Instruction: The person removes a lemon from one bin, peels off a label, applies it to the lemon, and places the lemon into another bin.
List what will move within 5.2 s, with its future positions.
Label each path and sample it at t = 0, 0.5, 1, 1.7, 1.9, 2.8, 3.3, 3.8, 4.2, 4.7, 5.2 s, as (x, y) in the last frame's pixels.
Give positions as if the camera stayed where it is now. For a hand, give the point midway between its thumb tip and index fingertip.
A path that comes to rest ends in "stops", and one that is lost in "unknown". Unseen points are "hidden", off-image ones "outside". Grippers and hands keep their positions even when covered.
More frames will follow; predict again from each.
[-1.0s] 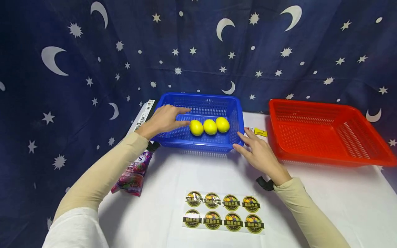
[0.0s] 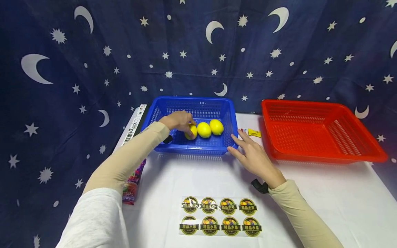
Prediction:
yellow lemon: (191, 132) (186, 122) (205, 165) (215, 172) (215, 172) (211, 172) stops
round black and gold sticker: (190, 204) (190, 204) (190, 204) (190, 204) (190, 204) (191, 205) (192, 206) (193, 197) (211, 171) stops
left hand: (196, 131) (192, 122) (208, 164) (221, 171) (220, 171) (197, 201) (195, 204) (194, 197) (211, 168) (212, 163) (215, 167)

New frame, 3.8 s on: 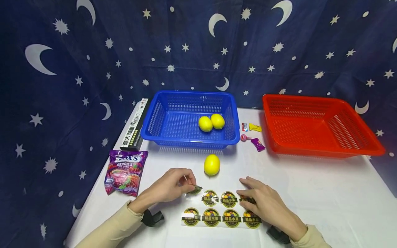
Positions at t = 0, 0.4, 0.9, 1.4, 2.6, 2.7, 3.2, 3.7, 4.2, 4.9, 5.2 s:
yellow lemon: (212, 165) (212, 165) (211, 166) (212, 166) (213, 167) (216, 167) (285, 155) (287, 121) (281, 127) stops
round black and gold sticker: (195, 189) (212, 165) (212, 161) (214, 162) (214, 164) (218, 165) (288, 153) (288, 118) (282, 125) (285, 125) (285, 125)
left hand: (196, 189) (213, 161) (213, 157) (216, 160) (213, 163) (217, 162) (258, 157) (286, 141) (286, 142) (266, 136) (224, 121)
right hand: (241, 200) (231, 173) (215, 165) (216, 163) (212, 167) (216, 168) (283, 155) (287, 122) (282, 128) (285, 114) (254, 125)

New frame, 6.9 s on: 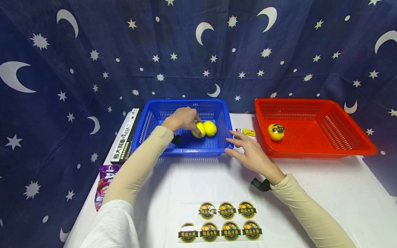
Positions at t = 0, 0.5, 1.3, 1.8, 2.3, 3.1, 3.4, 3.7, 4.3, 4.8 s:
yellow lemon: (198, 130) (202, 140) (206, 182) (207, 183) (218, 185) (218, 185) (221, 182) (222, 182) stops
round black and gold sticker: (207, 211) (207, 211) (207, 211) (207, 211) (207, 211) (208, 207) (217, 181) (225, 174) stops
left hand: (203, 129) (207, 140) (212, 179) (212, 179) (202, 198) (206, 206) (216, 181) (222, 171) (226, 174) (225, 173)
right hand: (227, 146) (233, 156) (216, 180) (215, 179) (233, 203) (238, 200) (230, 179) (226, 179) (227, 178) (229, 174)

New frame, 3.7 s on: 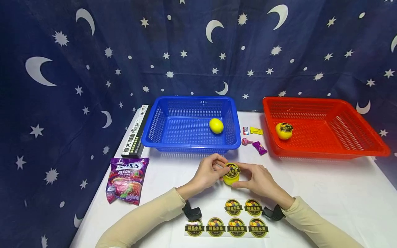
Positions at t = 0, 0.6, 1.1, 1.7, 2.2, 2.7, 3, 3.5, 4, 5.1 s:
yellow lemon: (231, 175) (233, 174) (232, 174) (233, 175) (255, 173) (314, 125) (306, 128) (302, 132) stops
round black and gold sticker: (232, 171) (232, 170) (232, 171) (233, 171) (254, 170) (315, 121) (306, 124) (302, 129) (305, 129) (305, 129)
left hand: (229, 168) (234, 170) (232, 170) (231, 170) (244, 165) (276, 145) (284, 142) (285, 144) (276, 139) (219, 121)
right hand: (233, 175) (234, 175) (236, 171) (234, 173) (253, 173) (311, 127) (306, 129) (302, 133) (303, 119) (235, 142)

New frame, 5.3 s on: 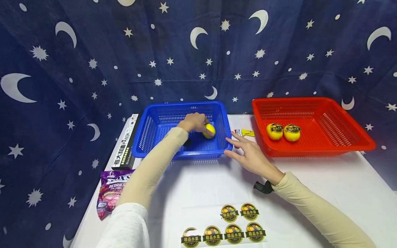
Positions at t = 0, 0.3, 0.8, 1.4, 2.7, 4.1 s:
yellow lemon: (208, 131) (209, 131) (208, 132) (206, 139) (218, 181) (219, 181)
left hand: (212, 129) (214, 130) (212, 131) (210, 139) (220, 179) (228, 217)
right hand: (227, 146) (226, 146) (226, 146) (235, 153) (226, 180) (249, 215)

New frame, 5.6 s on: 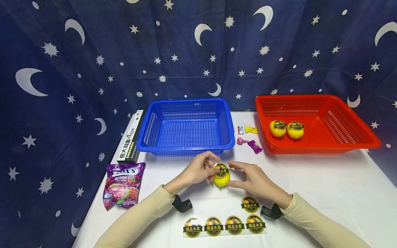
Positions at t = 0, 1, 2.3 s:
yellow lemon: (221, 177) (222, 176) (231, 177)
round black and gold sticker: (221, 171) (224, 174) (232, 175)
left hand: (221, 168) (224, 172) (229, 172)

